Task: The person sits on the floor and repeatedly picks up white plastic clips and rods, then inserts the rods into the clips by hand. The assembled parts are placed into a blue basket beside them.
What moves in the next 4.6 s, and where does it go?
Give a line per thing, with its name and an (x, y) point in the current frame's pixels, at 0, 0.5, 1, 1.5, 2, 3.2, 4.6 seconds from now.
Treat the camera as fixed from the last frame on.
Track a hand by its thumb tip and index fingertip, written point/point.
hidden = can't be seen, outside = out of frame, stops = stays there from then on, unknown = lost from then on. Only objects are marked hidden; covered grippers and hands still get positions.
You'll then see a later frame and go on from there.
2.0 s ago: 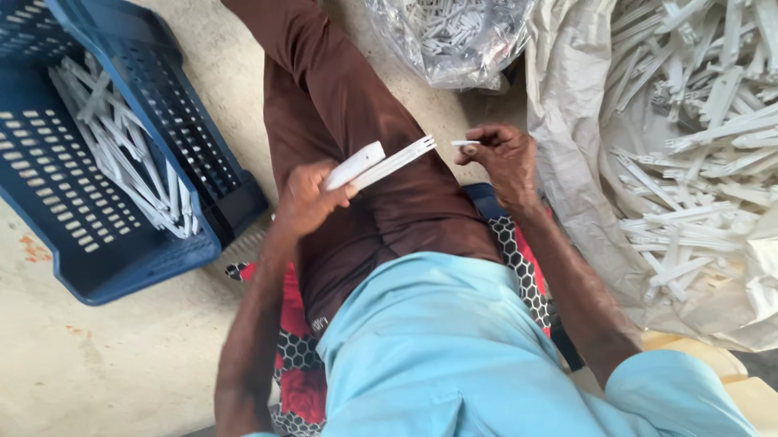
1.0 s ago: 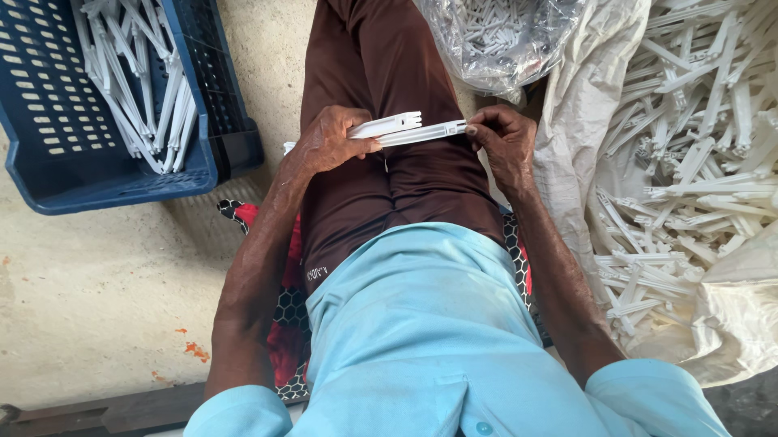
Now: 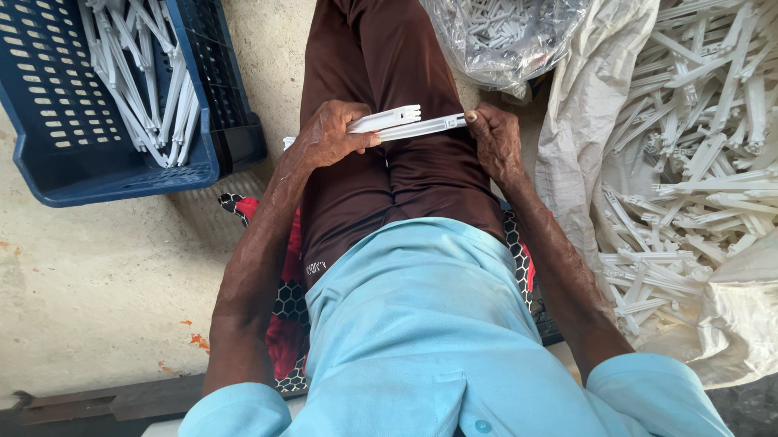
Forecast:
right hand: (465, 112)/(469, 131) (469, 114)/(479, 121) (474, 119)/(476, 119) (475, 118)/(479, 118) (483, 111)/(478, 119) (470, 116)/(477, 120) (465, 107)/(468, 128)

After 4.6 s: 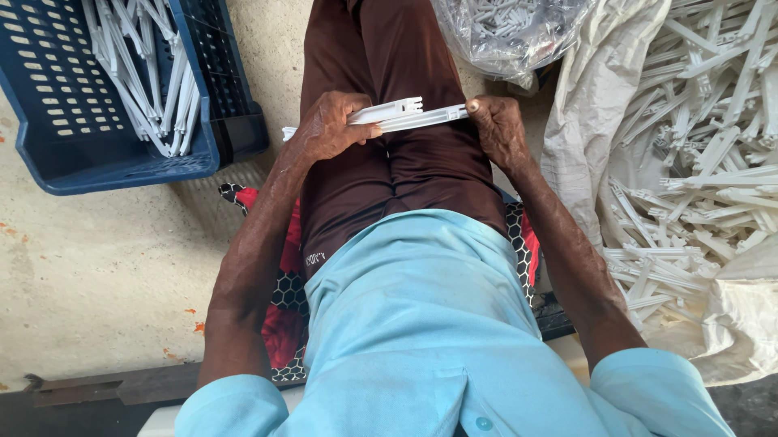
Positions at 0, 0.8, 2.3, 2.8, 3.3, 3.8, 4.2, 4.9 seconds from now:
long white plastic clip: (381, 125) (386, 125) (538, 120) (532, 113) (409, 98) (400, 103) (401, 100) (402, 95)
long white plastic clip: (354, 118) (358, 118) (516, 141) (492, 126) (381, 79) (377, 81) (376, 82) (371, 83)
small white rod: (466, 110) (466, 109) hidden hidden (494, 59) (486, 67) (487, 65) (488, 56)
left hand: (381, 131)/(374, 125) (386, 131)/(378, 127) (513, 168)/(519, 156) (464, 140)/(471, 122) (405, 90)/(396, 88) (403, 92)/(392, 85) (404, 93)/(391, 83) (394, 89)/(383, 81)
right hand: (468, 101)/(471, 122) (470, 100)/(478, 118) (493, 115)/(497, 110) (482, 83)/(484, 77) (498, 60)/(504, 59) (491, 51)/(504, 76) (493, 45)/(508, 73) (511, 40)/(510, 75)

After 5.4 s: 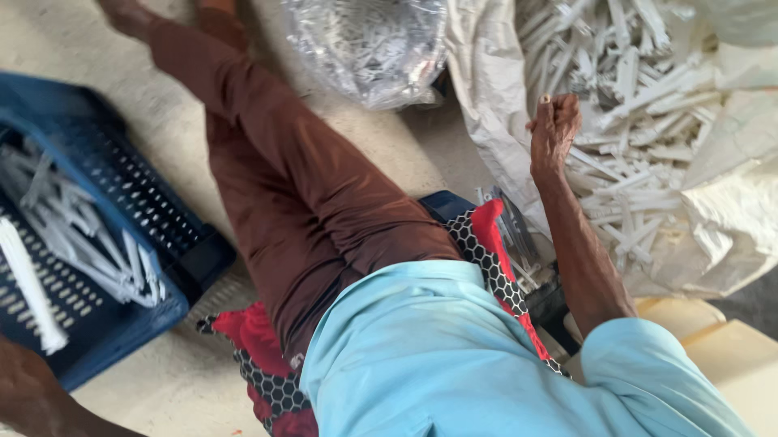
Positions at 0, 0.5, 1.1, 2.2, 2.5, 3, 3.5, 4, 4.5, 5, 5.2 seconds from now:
long white plastic clip: (24, 277) (58, 239) stops
long white plastic clip: (253, 198) (244, 165) (243, 154) (285, 199) (284, 207) stops
small white rod: hidden hidden hidden (389, 117) (374, 135) (359, 148) (356, 150) (356, 154) (362, 150) (359, 156) (354, 157)
left hand: (35, 315)/(24, 327) (253, 165)/(238, 170) (258, 149)/(246, 152) (302, 193)/(284, 201) (310, 195)/(297, 196) (317, 197)/(296, 189) (316, 194)/(297, 198) stops
right hand: (544, 94)/(546, 110) (450, 82)/(452, 80) (358, 64)/(361, 73) (397, 102)/(392, 102) (384, 125)/(384, 126) (367, 145)/(364, 136) (362, 149)/(360, 140) (358, 152)/(359, 147) (363, 135)/(368, 150) (357, 140)/(375, 158) (355, 149)/(367, 152)

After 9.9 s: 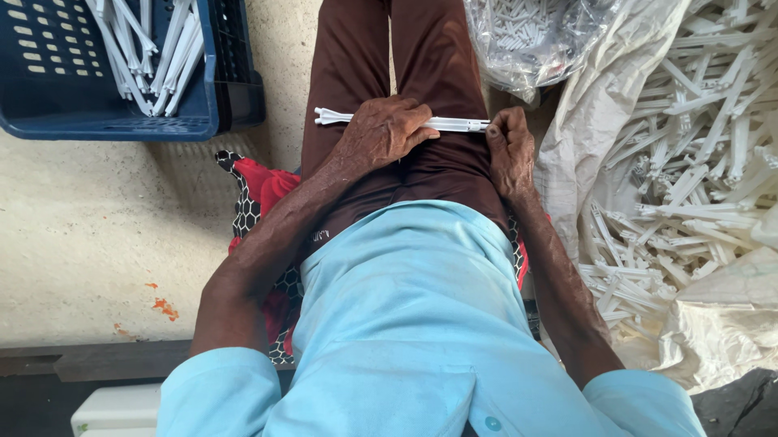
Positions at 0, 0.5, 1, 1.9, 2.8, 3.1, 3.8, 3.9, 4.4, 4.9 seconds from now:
long white plastic clip: (400, 121) (400, 121) (400, 121) (377, 76) hidden hidden hidden hidden hidden outside
long white plastic clip: hidden hidden hidden hidden hidden hidden hidden hidden (637, 160) (477, 42)
long white plastic clip: hidden hidden hidden hidden hidden hidden hidden hidden (645, 167) (496, 47)
left hand: (438, 138)/(415, 126) (438, 137)/(414, 128) (438, 137)/(413, 127) (398, 83)/(381, 73) (395, 36)/outside (414, 17)/outside outside outside (437, 3)/outside (496, 64)/(498, 48)
right hand: (494, 123)/(497, 130) (494, 122)/(496, 131) (490, 121)/(494, 129) (574, 138)/(571, 153) (638, 167)/(649, 160) (671, 147)/(666, 150) (637, 130)/(660, 151) (625, 146)/(645, 167) (600, 183)/(590, 186) (457, 132)/(454, 137)

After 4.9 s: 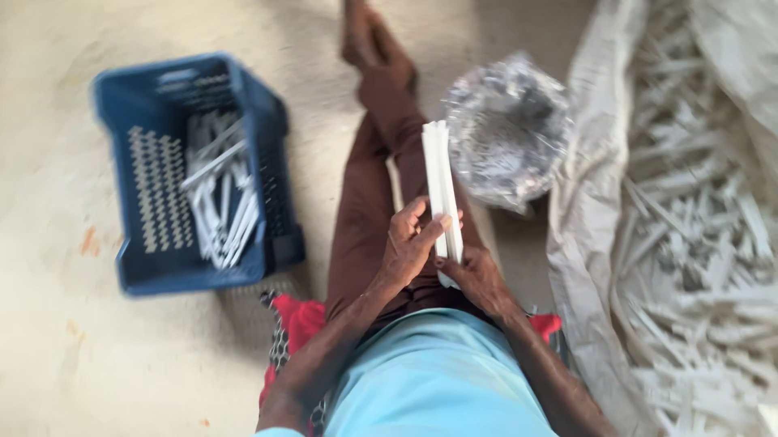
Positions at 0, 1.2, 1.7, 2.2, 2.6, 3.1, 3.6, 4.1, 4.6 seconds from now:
long white plastic clip: (435, 200) (410, 273) (421, 272) (392, 250) (383, 247) (380, 246) (385, 242) (381, 255) (382, 247)
long white plastic clip: (450, 200) (486, 185) (413, 281) (400, 261) (398, 256) (397, 254) (399, 253) (400, 262) (399, 253)
small grey rod: hidden hidden hidden (485, 242) (493, 242) (487, 243) (500, 242) (622, 290) (501, 236)
left hand: (449, 218)/(449, 204) (419, 275)/(420, 257) (431, 288)/(415, 255) (414, 255)/(408, 256) (406, 251)/(399, 251) (403, 250)/(394, 251) (404, 251)/(398, 249) (402, 258)/(397, 258) (405, 251)/(391, 250)
right hand: (441, 265)/(442, 268) (453, 244)/(444, 239) (476, 238)/(464, 244) (488, 239)/(490, 232) (500, 232)/(493, 227) (490, 243)/(487, 227) (504, 244)/(509, 235) (626, 287)/(628, 279) (510, 237)/(514, 233)

